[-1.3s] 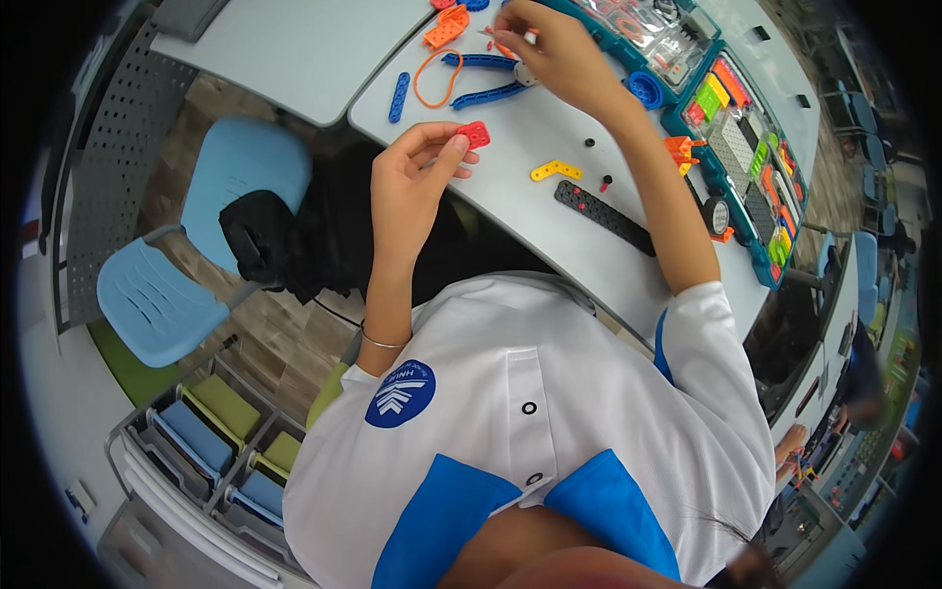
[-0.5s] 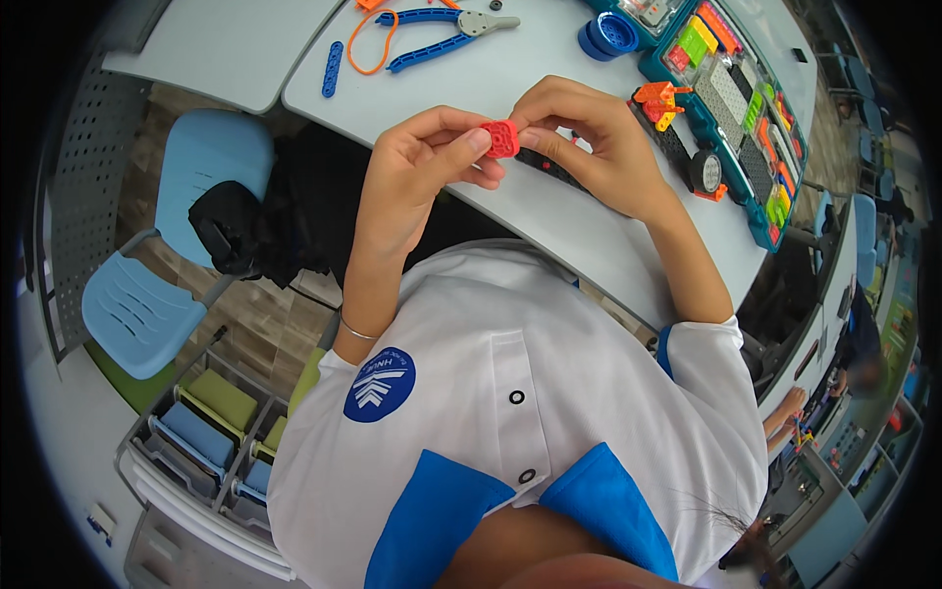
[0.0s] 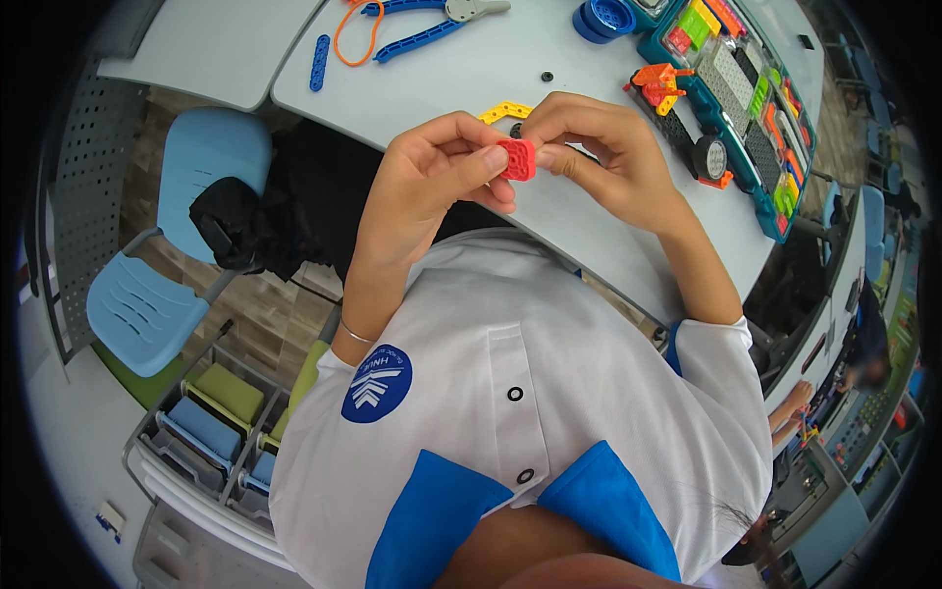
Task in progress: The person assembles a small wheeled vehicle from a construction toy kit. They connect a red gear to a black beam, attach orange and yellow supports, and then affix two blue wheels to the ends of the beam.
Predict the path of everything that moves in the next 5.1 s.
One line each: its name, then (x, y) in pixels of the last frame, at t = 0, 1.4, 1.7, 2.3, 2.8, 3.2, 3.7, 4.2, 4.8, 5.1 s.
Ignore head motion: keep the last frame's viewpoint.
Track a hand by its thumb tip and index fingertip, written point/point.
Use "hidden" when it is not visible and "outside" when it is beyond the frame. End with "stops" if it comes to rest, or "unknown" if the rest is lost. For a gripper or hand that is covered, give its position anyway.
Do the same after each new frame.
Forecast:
red square plate with metal axle: (515, 159) (528, 167) (525, 155) (525, 154) (520, 158) (528, 152) (534, 166) (544, 155) (627, 105) (629, 100)
black perforated beam: (577, 153) (576, 159) (568, 160) (566, 154) (565, 151) (564, 157) (567, 166) (581, 159) (660, 134) (660, 135)
left hand: (496, 149)/(505, 149) (518, 172)/(517, 159) (517, 157)/(512, 146) (518, 155)/(509, 142) (510, 159)/(504, 142) (517, 158)/(500, 135) (525, 167)/(520, 154) (537, 157)/(534, 147) (614, 130)/(613, 86) (618, 123)/(618, 85)
right hand: (534, 163)/(521, 153) (561, 166)/(564, 149) (557, 172)/(565, 141) (562, 170)/(568, 142) (563, 169)/(568, 140) (559, 176)/(567, 144) (555, 178)/(553, 150) (572, 174)/(569, 137) (649, 159)/(648, 111) (649, 162)/(648, 114)

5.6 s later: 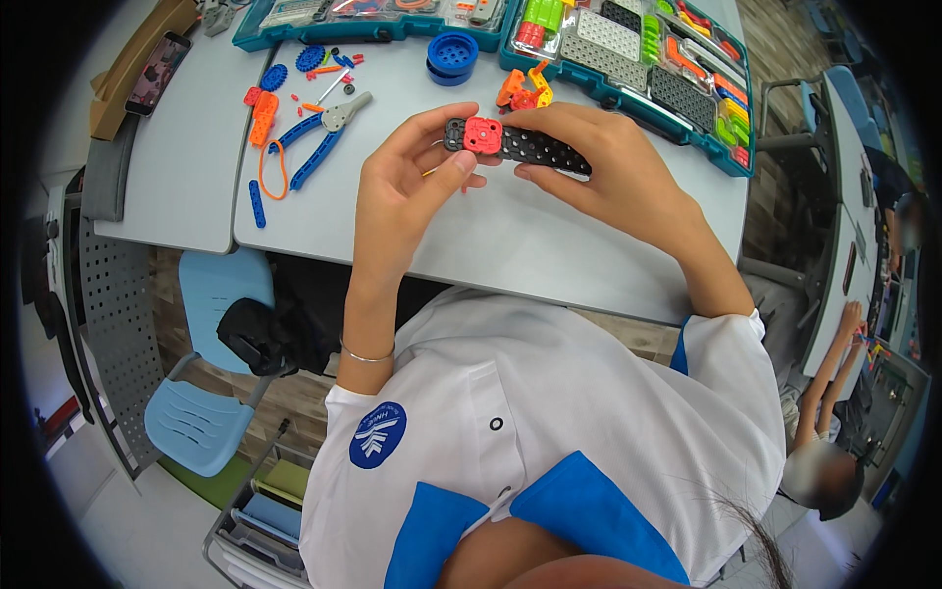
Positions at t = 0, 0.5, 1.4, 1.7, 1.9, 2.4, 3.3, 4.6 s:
red square plate with metal axle: (483, 135) (505, 115) (522, 103) (505, 113) (496, 119) (469, 136) (446, 205) (477, 151)
black perforated beam: (523, 144) (535, 139) (576, 97) (588, 84) (591, 86) (504, 138) (431, 207) (448, 215)
left hand: (471, 153)/(472, 107) (479, 136)/(480, 112) (501, 92)/(513, 85) (491, 93)/(488, 70) (509, 103)/(494, 65) (444, 144)/(464, 123) (448, 222)/(429, 178) (407, 214)/(404, 185)
right hand: (528, 169)/(514, 125) (543, 169)/(528, 145) (585, 121)/(575, 78) (597, 111)/(597, 73) (598, 112)/(600, 75) (550, 149)/(518, 122) (457, 226)/(440, 188) (487, 165)/(463, 138)

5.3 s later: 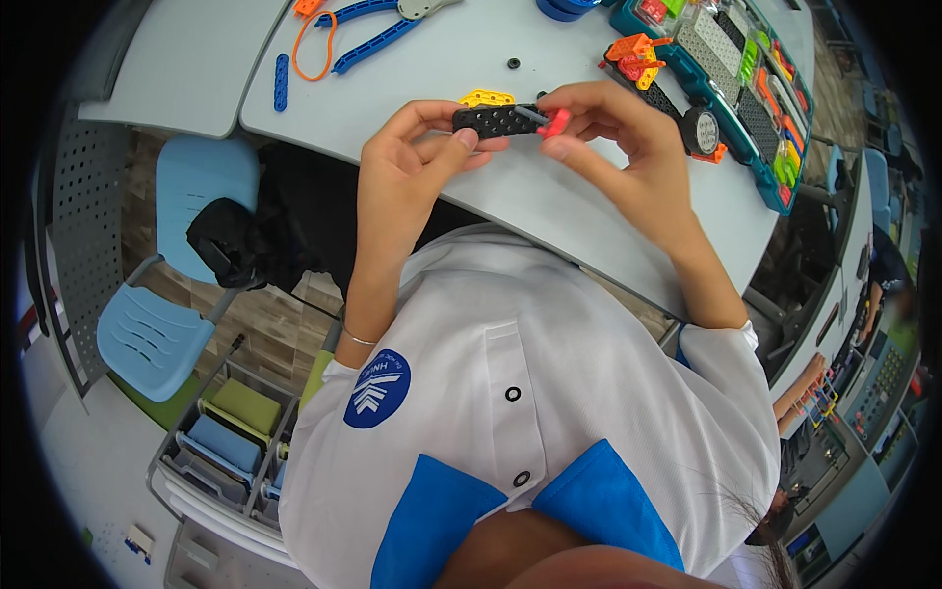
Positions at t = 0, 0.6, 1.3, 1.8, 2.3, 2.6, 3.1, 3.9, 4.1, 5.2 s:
red square plate with metal axle: (555, 124) (541, 131) (541, 135) (530, 130) (528, 144) (530, 127) (567, 102) (612, 74) (623, 68) (626, 66)
black perforated beam: (515, 119) (558, 104) (551, 118) (565, 116) (561, 145) (571, 140) (698, 78) (670, 82) (664, 82) (655, 82)
partly built vehicle with orange supports and wheel: (661, 99) (661, 99) (661, 99) (661, 99) (661, 99) (661, 99) (661, 99) (661, 99) (654, 116) (646, 134)
left hand: (471, 128)/(471, 110) (497, 138)/(493, 116) (510, 146)/(504, 118) (505, 137)/(503, 111) (517, 151)/(508, 127) (527, 132)/(517, 103) (616, 61)/(631, 13) (607, 71)/(627, 35) (605, 69)/(628, 47) (622, 62)/(624, 46)
right hand: (544, 149)/(542, 107) (527, 148)/(542, 123) (529, 148)/(544, 113) (555, 127)/(562, 91) (547, 154)/(554, 131) (588, 176)/(567, 115) (697, 92)/(689, 52) (665, 102)/(655, 58) (660, 99)/(646, 57) (655, 96)/(639, 63)

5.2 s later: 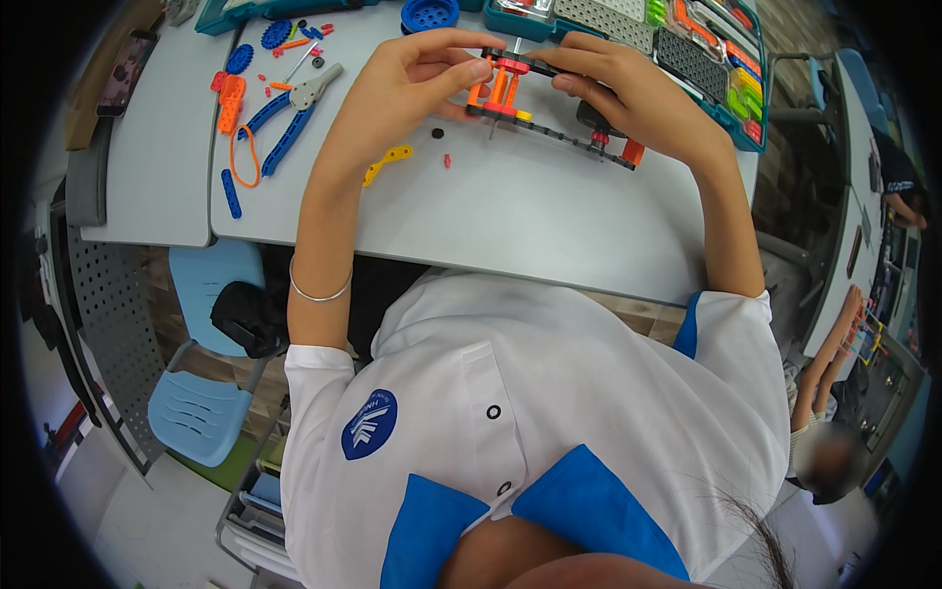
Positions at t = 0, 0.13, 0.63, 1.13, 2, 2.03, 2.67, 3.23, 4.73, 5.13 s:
red square plate with metal axle: (511, 66) (513, 67) (514, 76) (516, 74) (539, 34) (535, 38) hidden hidden hidden hidden
black perforated beam: (548, 69) (549, 70) (549, 80) (550, 80) (576, 42) (574, 43) (545, 80) (544, 81) (450, 167) (440, 189)
partly built vehicle with orange supports and wheel: (551, 130) (552, 132) (554, 142) (554, 143) (552, 100) (551, 99) (527, 96) (524, 97) (539, 92) (539, 92)
small red pin: hidden hidden hidden hidden hidden hidden hidden hidden (418, 159) (408, 186)
left hand: (493, 69)/(502, 47) (495, 70)/(501, 48) (492, 74)/(498, 58) (491, 74)/(497, 56) (492, 90)/(497, 24) (491, 89)/(495, 24) (473, 97)/(497, 44) (476, 102)/(497, 55) (418, 179)/(414, 147) (410, 196)/(404, 167)
right hand: (555, 83)/(530, 55) (555, 81)/(532, 55) (554, 90)/(539, 69) (554, 88)/(544, 70) (586, 55)/(583, 55) (583, 58)/(579, 52) (548, 107)/(542, 63) (559, 109)/(553, 66) (465, 204)/(450, 157) (453, 217)/(441, 181)

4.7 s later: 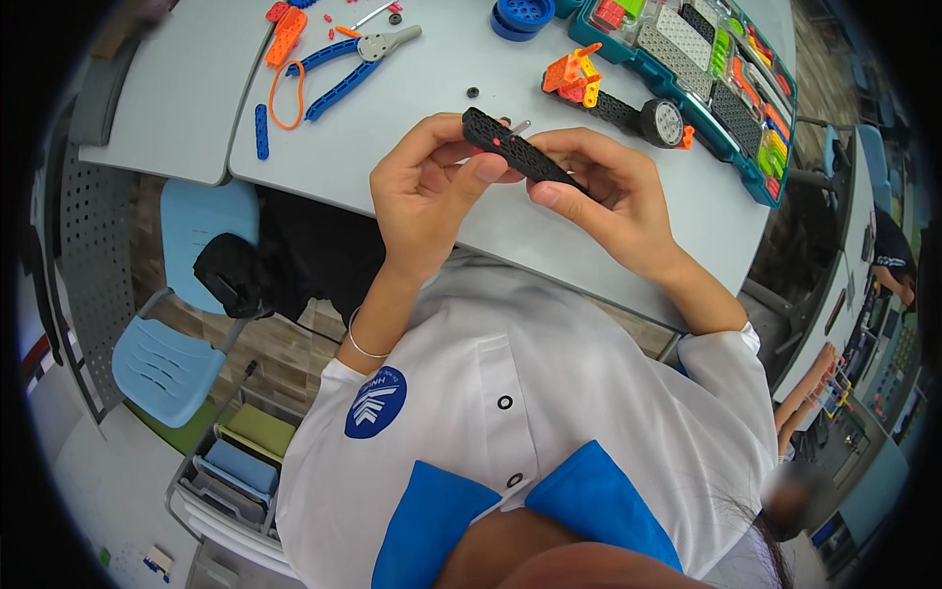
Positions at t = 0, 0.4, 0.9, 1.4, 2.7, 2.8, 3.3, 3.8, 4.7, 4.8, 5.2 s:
red square plate with metal axle: hidden hidden (495, 190) (493, 197) hidden hidden hidden hidden (456, 199) (455, 189) (469, 175)
black perforated beam: (527, 158) (504, 177) (515, 179) (513, 182) (523, 196) (524, 199) (514, 211) (501, 208) (516, 190) (529, 167) (551, 139)
small red pin: (496, 141) (472, 165) (472, 169) (474, 176) (468, 197) (469, 199) (461, 217) (454, 215) (464, 183) (482, 149) (523, 102)
left hand: (498, 160)/(494, 128) (474, 176)/(469, 146) (477, 182)/(470, 149) (479, 192)/(469, 161) (499, 222)/(479, 166) (506, 230)/(489, 172) (495, 238)/(486, 192) (488, 233)/(478, 186) (485, 213)/(483, 180) (478, 209)/(479, 181) (489, 192)/(486, 151)
right hand: (534, 196)/(523, 148) (515, 206)/(503, 169) (519, 208)/(508, 171) (526, 216)/(509, 174) (527, 227)/(518, 178) (525, 228)/(519, 183) (525, 243)/(510, 195) (516, 238)/(503, 188) (520, 214)/(511, 173) (530, 192)/(520, 153) (568, 140)/(527, 123)

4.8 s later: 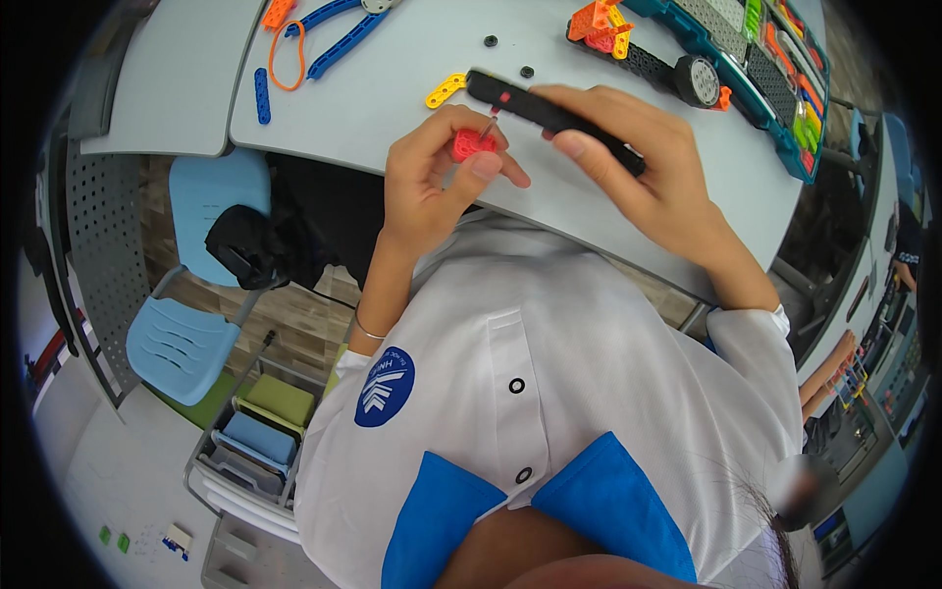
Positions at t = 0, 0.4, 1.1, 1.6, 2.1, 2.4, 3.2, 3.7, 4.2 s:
red square plate with metal axle: (474, 144) (489, 130) (479, 129) hidden hidden hidden (484, 128) (484, 128) hidden
black perforated beam: (556, 118) (580, 89) (561, 102) (516, 109) (479, 125) (355, 113) (332, 162) (433, 133) (455, 136)
blue-handled pliers: (355, 13) (355, 13) (355, 13) (355, 13) (355, 13) (355, 13) (415, 13) outside outside
small red pin: (503, 99) (547, 49) (527, 78) (498, 105) (464, 124) hidden hidden (429, 38) (463, 34)
left hand: (500, 164)/(501, 135) (511, 147)/(507, 103) (507, 114)/(497, 84) (496, 116)/(497, 119) (437, 134)/(455, 141) (353, 111)/(360, 82) (281, 96)/(292, 61) (375, 26)/outside (420, 22)/(501, 6)
right hand: (558, 146)/(545, 103) (599, 91)/(552, 72) (573, 122)/(544, 78) (547, 148)/(513, 93) (518, 157)/(468, 102) (445, 142)/(387, 97) (412, 50)/outside outside unknown

